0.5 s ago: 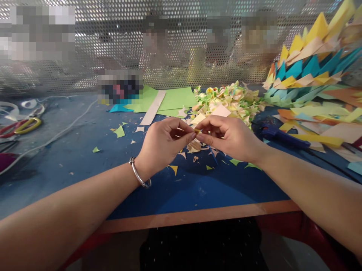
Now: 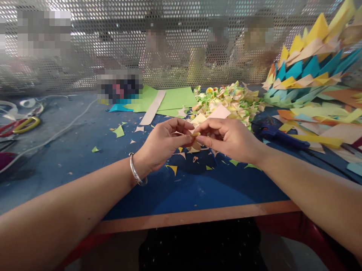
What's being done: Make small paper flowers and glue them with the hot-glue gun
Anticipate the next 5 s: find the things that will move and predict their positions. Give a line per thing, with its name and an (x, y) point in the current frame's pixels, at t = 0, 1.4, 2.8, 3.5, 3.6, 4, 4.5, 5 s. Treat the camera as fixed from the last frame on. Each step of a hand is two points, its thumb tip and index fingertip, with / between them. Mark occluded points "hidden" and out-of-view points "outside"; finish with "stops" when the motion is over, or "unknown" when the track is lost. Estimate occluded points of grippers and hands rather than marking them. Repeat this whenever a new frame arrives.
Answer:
small yellow paper flower: (195, 135) (194, 139) (196, 136) (198, 137) (198, 137) (197, 139) (195, 138) (193, 146)
left hand: (196, 139)/(194, 131) (198, 145)/(199, 133) (197, 137)/(192, 133) (194, 140)/(194, 139) (195, 139)/(194, 138) (193, 140)/(193, 139) (192, 133)/(190, 127) (192, 143)/(192, 138)

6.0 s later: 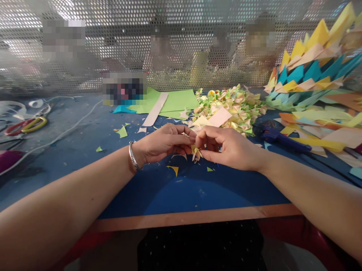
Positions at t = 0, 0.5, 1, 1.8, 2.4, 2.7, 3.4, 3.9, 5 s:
small yellow paper flower: (196, 152) (199, 144) (198, 144) (199, 144) (198, 144) (198, 145) (197, 144) (198, 143) (196, 142)
left hand: (196, 143)/(198, 140) (197, 147)/(197, 138) (198, 143)/(196, 139) (196, 144)/(195, 133) (196, 143)/(195, 137) (192, 144)/(198, 141) (189, 144)/(194, 148) (198, 147)/(195, 147) (191, 145)/(192, 147)
right hand: (200, 154)/(201, 150) (202, 148)/(205, 144) (200, 146)/(201, 143) (200, 145)/(201, 142) (199, 146)/(200, 143) (200, 146)/(203, 145) (199, 147)/(200, 145) stops

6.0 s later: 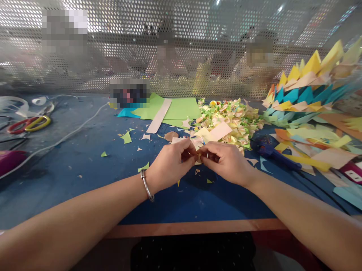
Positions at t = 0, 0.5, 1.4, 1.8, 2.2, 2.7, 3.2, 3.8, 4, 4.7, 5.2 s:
small yellow paper flower: (199, 157) (199, 153) (197, 149) (196, 148) (197, 149) (196, 149) (202, 149) (203, 153) (203, 153) (204, 154) (199, 146)
blue hot-glue gun: (274, 154) (274, 154) (274, 154) (274, 154) (274, 154) (293, 141) (276, 154) (258, 163) (257, 163) (257, 166) (266, 162)
left hand: (194, 158)/(194, 160) (195, 155)/(194, 158) (188, 152)/(189, 154) (187, 148)/(186, 149) (189, 148)/(189, 150) (191, 149)/(189, 151) (199, 153)/(194, 153) (200, 155)/(196, 155) (200, 156)/(196, 156) (201, 157)/(197, 157) (198, 148)/(192, 146)
right hand: (202, 157)/(201, 160) (202, 155)/(199, 157) (208, 150)/(204, 150) (254, 143)/(251, 141) (275, 156)/(276, 151) (286, 152)/(289, 159) (260, 169)/(262, 176) (248, 176)/(243, 172) (248, 175)/(241, 172) (248, 178)/(239, 170) (254, 179)/(247, 178)

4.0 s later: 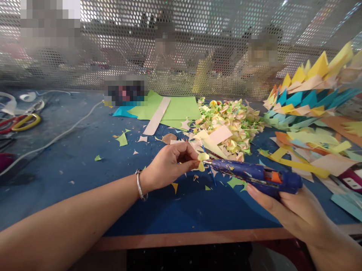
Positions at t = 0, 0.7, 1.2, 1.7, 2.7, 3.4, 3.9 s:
small yellow paper flower: (203, 160) (203, 162) (198, 154) (192, 143) (196, 147) (197, 147) (199, 148)
blue hot-glue gun: (259, 175) (259, 178) (267, 173) (293, 147) (272, 159) stops
tiny paper flower center: (196, 178) (196, 178) (196, 178) (196, 178) (195, 176) (204, 157) (205, 148)
left hand: (199, 164)/(195, 163) (200, 165)/(196, 165) (198, 156)/(191, 154) (192, 146)/(185, 145) (194, 151)/(189, 149) (195, 152)/(190, 151) (196, 154)/(192, 155)
right hand: (248, 186)/(242, 183) (249, 189)/(240, 180) (254, 189)/(247, 188) (286, 151)/(293, 159) (197, 178)/(193, 177) (210, 159)/(206, 161) (210, 149)/(208, 149)

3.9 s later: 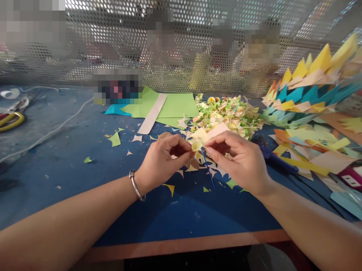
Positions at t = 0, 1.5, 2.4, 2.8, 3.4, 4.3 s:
right hand: (209, 149)/(206, 149) (203, 155)/(202, 149) (201, 156)/(202, 153) (200, 159)/(203, 154) (202, 153)/(205, 153) (204, 156)/(204, 150)

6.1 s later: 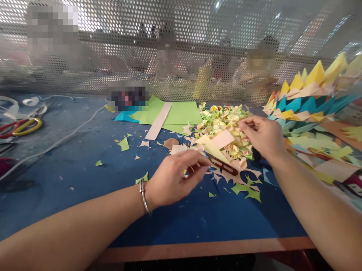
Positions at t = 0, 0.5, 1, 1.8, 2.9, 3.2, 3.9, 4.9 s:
pale yellow paper sheet: (212, 148) (212, 148) (210, 146) (214, 141) (188, 118) (203, 141) (211, 132) (216, 122)
short pale pink paper strip: (223, 139) (219, 142) hidden hidden (205, 142) (203, 142) (200, 143) hidden
round brown cardboard template: (171, 143) (171, 143) (171, 143) (171, 143) (171, 143) hidden hidden (207, 141)
right hand: (239, 124)/(239, 126) (219, 144)/(218, 147) (216, 151)/(213, 149) (222, 139)/(223, 140) (209, 149)/(208, 140) (210, 145)/(212, 132) (223, 134)/(224, 136) (221, 132)/(224, 136)

